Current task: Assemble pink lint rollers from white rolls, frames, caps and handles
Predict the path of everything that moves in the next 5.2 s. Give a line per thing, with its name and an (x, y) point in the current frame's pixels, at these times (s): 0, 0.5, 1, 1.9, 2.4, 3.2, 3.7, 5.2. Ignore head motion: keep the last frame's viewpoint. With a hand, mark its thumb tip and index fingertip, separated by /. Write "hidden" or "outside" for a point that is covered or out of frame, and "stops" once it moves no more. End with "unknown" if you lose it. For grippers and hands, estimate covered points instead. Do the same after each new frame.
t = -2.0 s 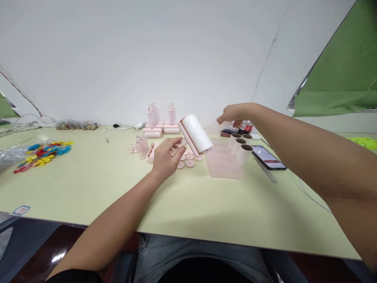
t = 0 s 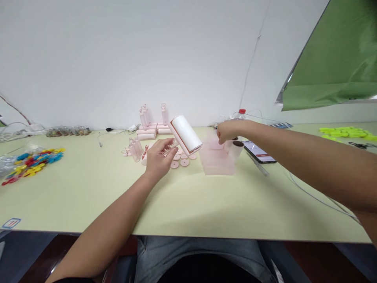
pink lint roller frame: (179, 139) (179, 139) (193, 153) (193, 179) (193, 184) (192, 176) (192, 172) (191, 169)
white adhesive roll: (187, 134) (187, 134) (201, 145) (196, 169) (197, 176) (194, 165) (195, 162) (196, 156)
clear roller handle with heart loop: (169, 149) (169, 149) (182, 157) (184, 202) (181, 205) (187, 200) (185, 196) (173, 184)
left hand: (175, 148)/(174, 140) (176, 149)/(175, 141) (187, 159)/(186, 152) (185, 167)/(181, 163) (184, 169)/(181, 164) (182, 165)/(177, 161) (185, 159)/(178, 155) (178, 156)/(184, 144)
right hand: (221, 144)/(222, 142) (224, 145)/(222, 144) (195, 151)/(196, 145) (194, 176)/(190, 170) (206, 177)/(211, 183) (193, 171)/(193, 170) (193, 165)/(193, 164) (195, 160)/(193, 160)

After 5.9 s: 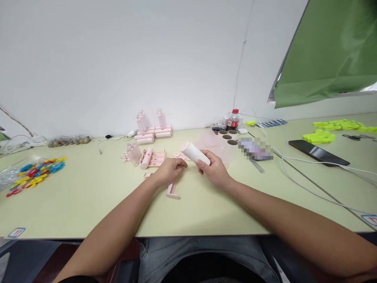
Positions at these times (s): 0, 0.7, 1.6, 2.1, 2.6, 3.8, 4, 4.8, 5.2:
pink lint roller frame: (172, 189) (179, 181) (179, 181) (179, 181) (179, 181) (179, 181) (179, 181) (179, 181) (178, 172)
white adhesive roll: (196, 154) (193, 160) (188, 163) (187, 152) (184, 144) (256, 127) (239, 144) (237, 141) (237, 141)
clear roller handle with heart loop: (150, 175) hidden hidden hidden hidden (151, 172) (151, 172) (162, 170) (168, 169)
round pink end cap: (185, 146) (180, 156) (174, 158) (171, 155) hidden (182, 162) (182, 162) (182, 160) hidden
round pink end cap: hidden hidden (202, 168) (202, 170) (194, 173) (189, 169) stops
left hand: (183, 169)/(187, 169) (181, 158)/(179, 151) (179, 160)/(173, 154) (178, 151)/(169, 149) (176, 145)/(176, 148) (187, 160)/(186, 162) (187, 169)/(187, 174) (175, 165)/(179, 166) (166, 178)/(166, 179)
right hand: (195, 160)/(195, 154) (193, 164)/(193, 160) (202, 166)/(193, 158) (198, 166)/(191, 159) (195, 175)/(191, 162) (251, 129)/(256, 125) (236, 146)/(240, 141) (238, 135)/(231, 133) (200, 188)/(182, 184)

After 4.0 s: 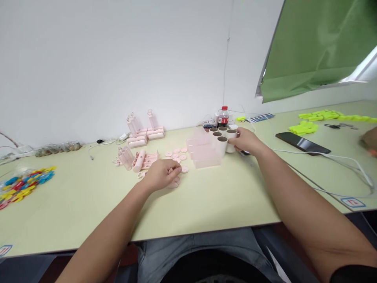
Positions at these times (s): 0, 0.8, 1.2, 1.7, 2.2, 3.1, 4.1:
pink lint roller frame: (173, 185) (173, 185) (168, 173) (176, 169) (185, 178) (192, 179) (148, 161)
clear roller handle with heart loop: (143, 175) (156, 172) (161, 171) (166, 170) (175, 175) (175, 165) (114, 147)
left hand: (180, 169)/(180, 173) (169, 166)/(173, 166) (161, 179)/(161, 180) (171, 176)/(171, 172) (183, 175)/(177, 168) (181, 170)/(181, 157) (121, 139)/(122, 142)
right hand: (228, 142)/(231, 137) (228, 131)/(221, 130) (195, 186)/(177, 184) (180, 167)/(177, 168) (182, 174)/(175, 174) (182, 177)/(186, 173) (148, 155)/(151, 153)

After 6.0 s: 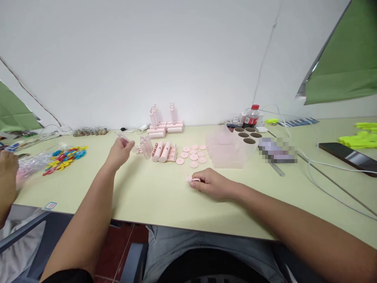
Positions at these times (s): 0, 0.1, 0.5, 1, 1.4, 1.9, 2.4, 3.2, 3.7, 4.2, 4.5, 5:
small pink handle connector: (191, 179) (191, 181) (191, 181) (191, 181) (191, 181) (191, 182) (187, 186) (137, 152) stops
right hand: (190, 184)/(202, 188) (190, 186)/(201, 191) (191, 186)/(200, 190) (191, 186)/(200, 191) (190, 187)/(199, 191) (191, 188)/(199, 192) (190, 196)/(188, 197) (189, 196)/(185, 194) (189, 195)/(184, 193) (188, 195)/(184, 193) stops

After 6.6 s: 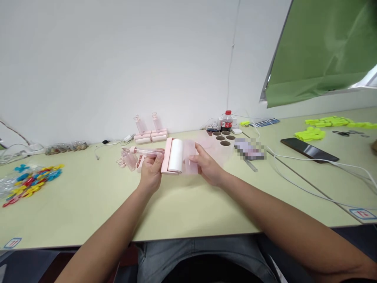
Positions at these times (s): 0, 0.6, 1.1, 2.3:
pink lint roller with clear handle: (171, 156) (158, 149) (162, 150) (164, 152)
translucent pink roller cover: (190, 156) (194, 136) (189, 126) (199, 145)
left hand: (164, 153)/(165, 152) (149, 145)/(152, 147) (152, 147)/(156, 149) (155, 148)/(157, 150)
right hand: (189, 157)/(187, 146) (195, 129)/(202, 123) (191, 121)/(193, 123) (195, 146)/(197, 144)

